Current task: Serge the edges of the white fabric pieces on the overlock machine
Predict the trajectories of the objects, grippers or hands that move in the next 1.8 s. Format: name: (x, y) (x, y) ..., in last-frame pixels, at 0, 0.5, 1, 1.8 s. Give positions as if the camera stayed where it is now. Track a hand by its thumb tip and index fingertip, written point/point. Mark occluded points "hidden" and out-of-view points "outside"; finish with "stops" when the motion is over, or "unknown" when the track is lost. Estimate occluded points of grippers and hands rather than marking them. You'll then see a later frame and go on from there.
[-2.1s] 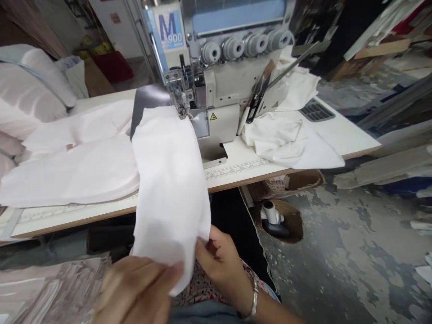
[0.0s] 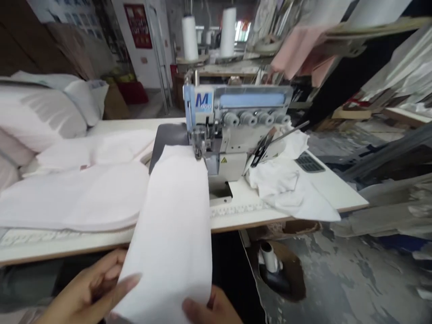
white rounded fabric piece: (172, 234) (174, 195) (177, 147) (173, 153)

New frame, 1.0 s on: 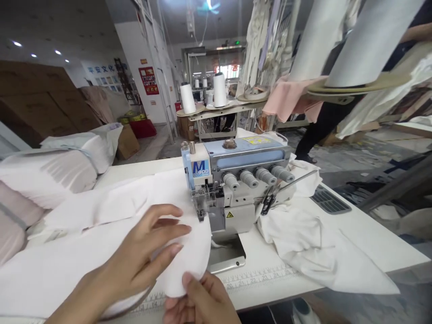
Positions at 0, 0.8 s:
left hand: (169, 239)/(184, 227) (189, 288)/(203, 241)

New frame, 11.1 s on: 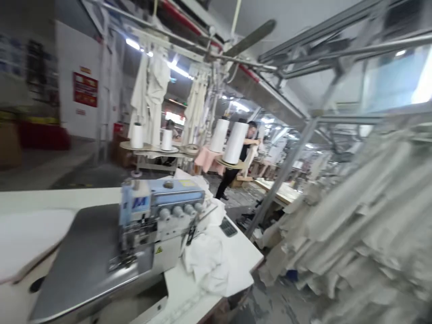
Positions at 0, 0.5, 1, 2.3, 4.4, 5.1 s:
white rounded fabric piece: hidden hidden outside outside (125, 296) outside

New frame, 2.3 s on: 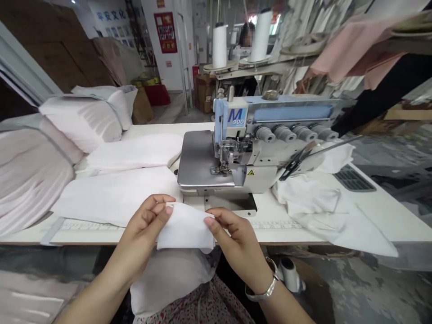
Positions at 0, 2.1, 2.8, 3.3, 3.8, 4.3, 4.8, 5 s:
white rounded fabric piece: (186, 229) (225, 194) (206, 201) (199, 203) (202, 216) (207, 216) (209, 223) (207, 218)
left hand: (172, 206)/(172, 202) (225, 194)/(228, 172) (193, 201)/(197, 202) (191, 225)/(195, 203) (193, 254)/(200, 227) (182, 253)/(187, 245) (183, 250)/(193, 222) (181, 260)/(192, 231)

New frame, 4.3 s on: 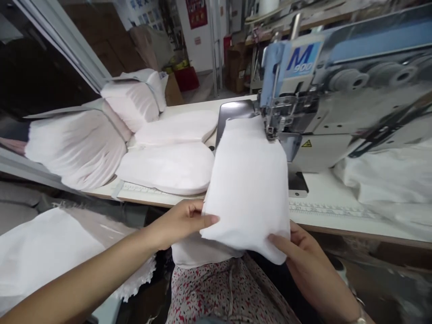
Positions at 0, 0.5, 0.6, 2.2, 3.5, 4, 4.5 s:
white rounded fabric piece: (248, 189) (250, 195) (249, 190) (259, 134) (248, 128) (235, 110) (293, 173)
left hand: (222, 218)/(225, 214) (224, 215)/(232, 194) (222, 224)/(231, 202) (256, 145)/(271, 146) (279, 174)/(286, 150) (241, 132)/(258, 131) (317, 194)/(335, 181)
right hand: (266, 229)/(261, 214) (261, 232)/(255, 207) (258, 237)/(251, 212) unknown

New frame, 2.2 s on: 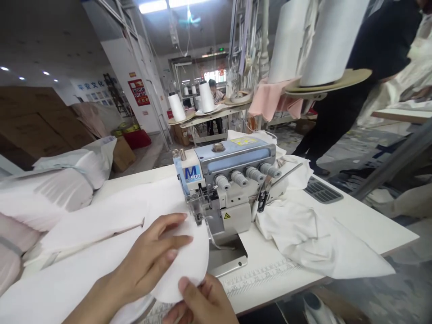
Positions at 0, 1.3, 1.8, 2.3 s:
white rounded fabric piece: (177, 236) (167, 230) (157, 206) (218, 261)
left hand: (172, 255)/(191, 241) (194, 293)/(204, 242) (165, 229)/(183, 220) (236, 291)/(244, 266)

